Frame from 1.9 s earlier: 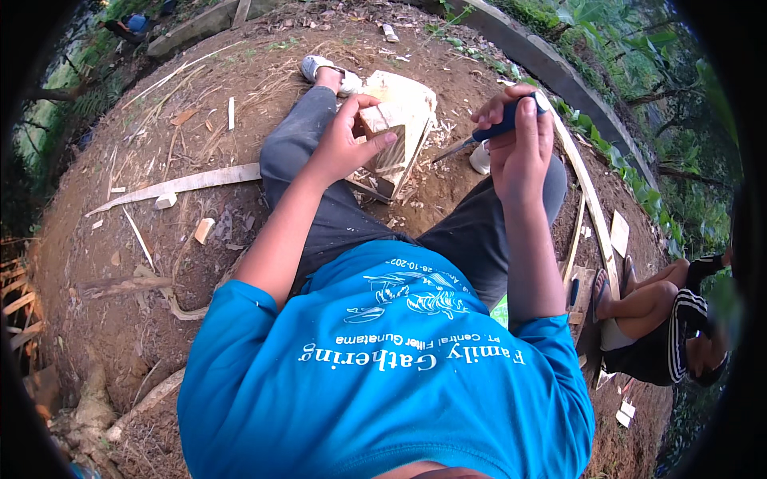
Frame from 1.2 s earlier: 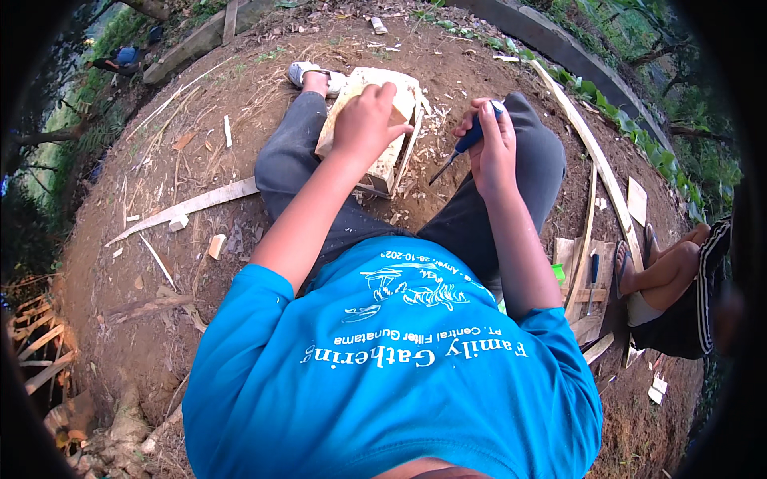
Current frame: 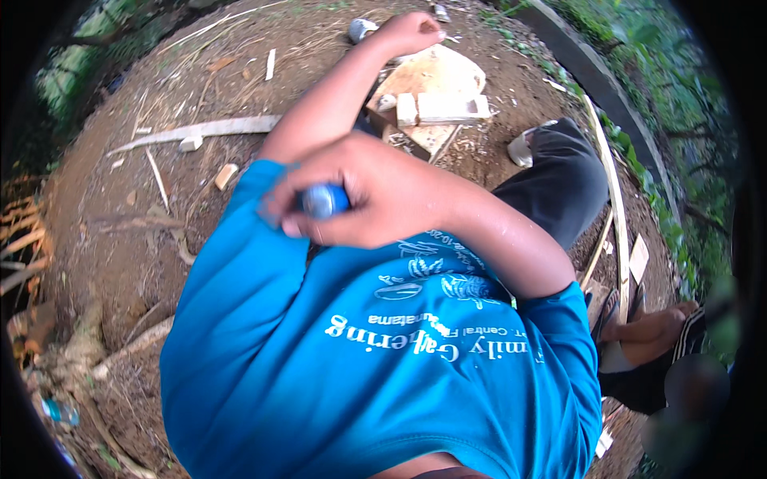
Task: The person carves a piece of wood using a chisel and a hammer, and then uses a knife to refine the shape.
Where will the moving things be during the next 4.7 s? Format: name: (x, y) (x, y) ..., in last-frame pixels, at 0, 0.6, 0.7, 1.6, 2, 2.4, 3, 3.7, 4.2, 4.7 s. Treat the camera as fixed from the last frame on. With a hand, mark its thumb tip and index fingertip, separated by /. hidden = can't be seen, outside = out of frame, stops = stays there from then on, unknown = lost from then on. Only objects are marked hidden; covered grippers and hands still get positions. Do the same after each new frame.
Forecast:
blue-handled chisel: (321, 201) (549, 130) (545, 125) (529, 98) (495, 65) (497, 57) (473, 54) (428, 50) (431, 53) (446, 52)
wooden-handled hammer: hidden hidden hidden hidden hidden hidden hidden hidden (525, 237) (520, 279)
left hand: (452, 42)/(443, 32) (450, 108)/(467, 132) (442, 107)/(458, 128) (445, 117)/(447, 81) (476, 88)/(480, 68) (481, 79)/(474, 64) (467, 77)/(461, 68) (446, 65)/(443, 55) (445, 51)/(439, 47) (462, 57)/(457, 55)
right hand: (322, 220)/(304, 196) (583, 93)/(576, 87) (579, 88)/(571, 82) (561, 63)/(551, 70) (504, 26)/(500, 43) (505, 19)/(504, 28) (474, 26)/(470, 19) (527, 48)/(532, 23) (510, 235)/(515, 247) (531, 249)/(525, 254)

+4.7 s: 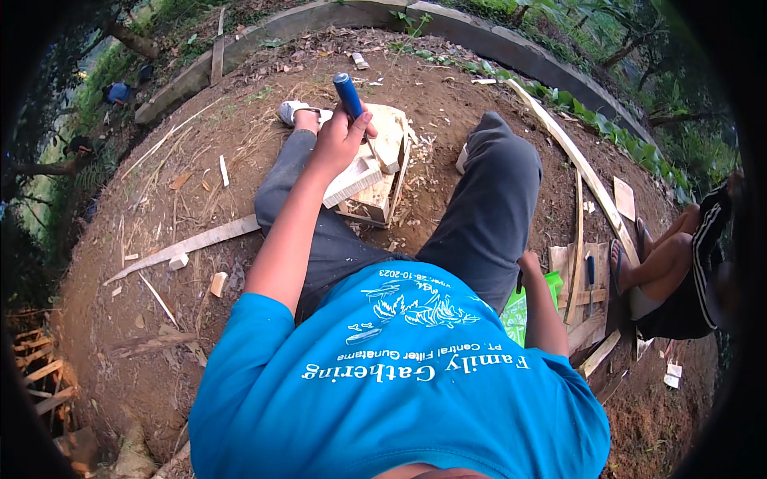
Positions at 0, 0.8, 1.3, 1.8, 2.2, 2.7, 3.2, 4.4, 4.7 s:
blue-handled chisel: (356, 114) (367, 111) (368, 111) (365, 114) (354, 110) (332, 103) (353, 105) (358, 106) (359, 107)
wooden-handled hammer: (520, 278) (404, 15) (422, 32) (407, 65) (407, 142) (402, 147) (400, 148) (392, 53) (378, 50)
left hand: (370, 113)/(367, 111) (380, 113)/(372, 112) (380, 114)/(373, 112) (375, 115)/(370, 113) (361, 99)/(358, 102) (333, 89)/(333, 97) (363, 94)/(358, 99) (373, 104)/(368, 104) (371, 103)/(367, 104)
right hand: (518, 247)/(515, 253) (441, 57)/(413, 15) (439, 71)/(404, 35) (431, 88)/(410, 56) (382, 146)/(400, 121) (381, 153)/(396, 132) (380, 154)/(392, 133) (405, 58)/(386, 43) (405, 60)/(391, 46)

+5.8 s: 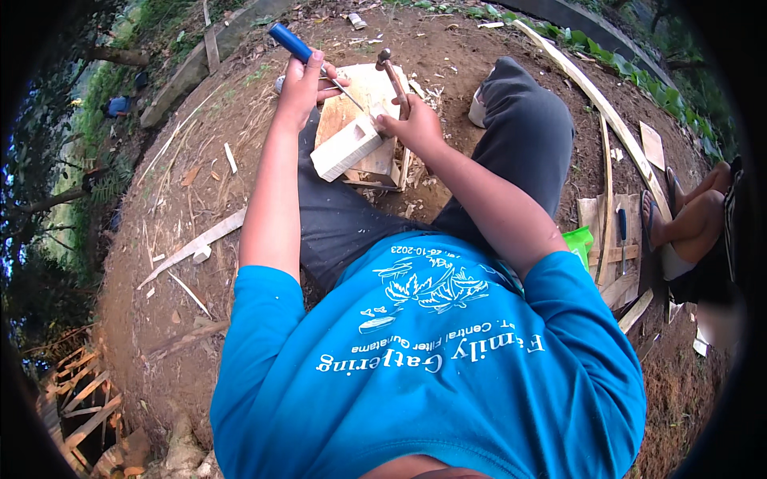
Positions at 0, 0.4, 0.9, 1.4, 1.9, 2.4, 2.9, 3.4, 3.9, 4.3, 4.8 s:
blue-handled chisel: (318, 67) (328, 69) (316, 78) (348, 102) (342, 94) (339, 91) (343, 84) (342, 88) (337, 90) (310, 98) (347, 95)
wooden-handled hammer: (401, 98) (401, 103) (411, 120) (395, 115) (398, 114) outside (351, 48) (377, 68) (410, 103) (408, 108) (407, 110)
left hand: (319, 51)/(321, 59) (327, 51)/(330, 58) (310, 60)/(317, 65) (359, 100)/(357, 98) (350, 89)/(352, 88) (354, 86)/(351, 88) (363, 86)/(355, 82) (360, 86)/(355, 83) (349, 81)/(347, 82) (310, 84)/(315, 88) (363, 93)/(358, 87)
right hand: (378, 118)/(397, 107) (380, 121)/(396, 111) (385, 145)/(401, 129) (381, 146)/(396, 126) (378, 142)/(396, 125) (396, 1)/outside (389, 60)/(362, 28) (386, 88)/(371, 71) (382, 113)/(400, 109) (383, 118)/(396, 116) (382, 117)/(395, 115)

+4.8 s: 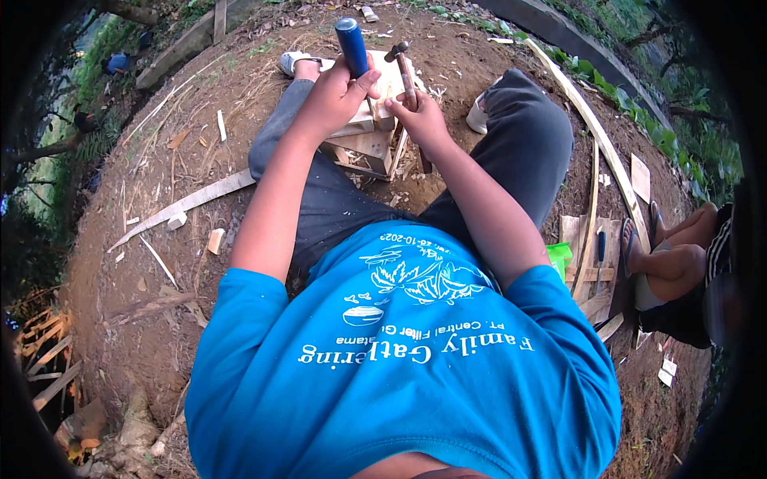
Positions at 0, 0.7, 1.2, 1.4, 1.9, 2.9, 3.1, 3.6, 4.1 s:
blue-handled chisel: (360, 72) (362, 68) (362, 64) (359, 63) (355, 65) (336, 75) (347, 77) (345, 73) (352, 45)
wooden-handled hammer: (411, 101) outside (413, 31) (431, 30) (408, 100) (402, 102) (403, 102) (442, 26) outside
left hand: (377, 72)/(371, 67) (380, 74)/(374, 68) (380, 71)/(373, 66) (377, 70)/(370, 66) (367, 25)/(362, 34) (333, 26)/(326, 56) (353, 31)/(345, 59) (359, 35)/(350, 57) (372, 29)/(366, 51)
right hand: (385, 103)/(397, 104) (439, 17)/outside (435, 52)/(425, 42) (442, 48)/(418, 49) (379, 105)/(398, 96) (378, 105)/(389, 101) (377, 104)/(391, 102) (429, 33)/(416, 33) (429, 25)/(426, 11)

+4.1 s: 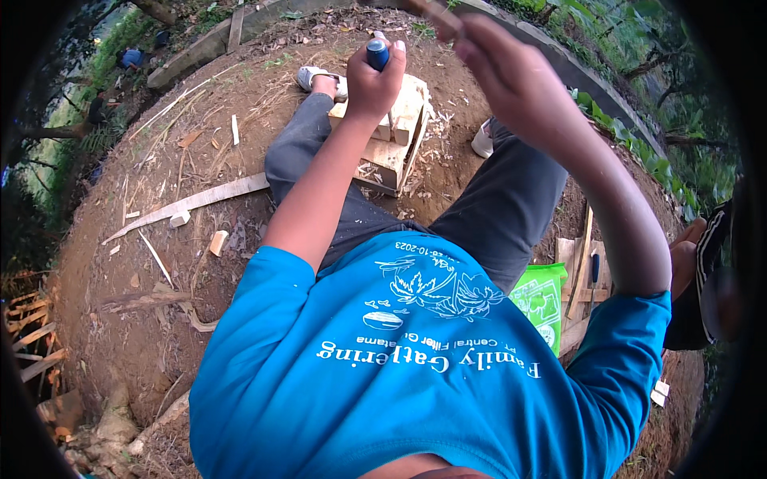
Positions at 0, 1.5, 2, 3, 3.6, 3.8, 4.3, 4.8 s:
notched pale wood block: (383, 127) (364, 127) (366, 144) (344, 137) (344, 137) (344, 137) (354, 134) (378, 146)
blue-handled chisel: (380, 62) (332, 82) (324, 115) (376, 84) (386, 80) (387, 80) (384, 79) (371, 89)
wooden-handled hammer: (451, 24) (425, 121) (417, 139) (520, 41) (500, 45) (511, 36) (438, 125) (429, 133)
left hand: (399, 50)/(392, 70) (298, 35)/(302, 59) (306, 71)/(307, 97) (399, 73)/(391, 90) (410, 73)/(401, 92) (412, 74)/(403, 90) (407, 69)/(402, 87) (382, 45)/(377, 68)
right hand: (460, 49)/(456, 37) (400, 122)/(412, 126) (398, 164)/(416, 152) (507, 47)/(474, 43) (483, 84)/(474, 93) (489, 85)/(480, 92) (407, 127)/(426, 131) (404, 134)/(418, 138)

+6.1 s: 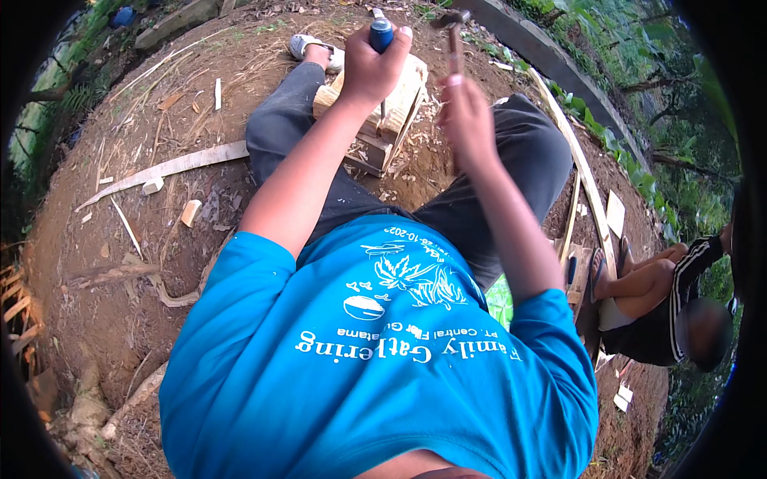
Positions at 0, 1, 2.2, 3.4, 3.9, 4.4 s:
notched pale wood block: (369, 117) (369, 117) (360, 113) (380, 115) (342, 105) (342, 105)
blue-handled chisel: (382, 66) (399, 44) (342, 57) (393, 61) (411, 32) (406, 29)
wooden-handled hammer: (455, 74) (484, 49) (423, 116) (427, 113) (477, 45) (555, 26)
left hand: (410, 32)/(397, 48) (426, 40)/(415, 55) (331, 8)/(329, 31) (425, 22)/(413, 43) (433, 28)/(419, 45) (425, 26)/(412, 43)
right hand: (450, 82)/(439, 89) (502, 69)/(490, 83) (395, 116)/(410, 120) (408, 107)/(418, 115) (507, 39)/(492, 34) (523, 26)/(503, 31)

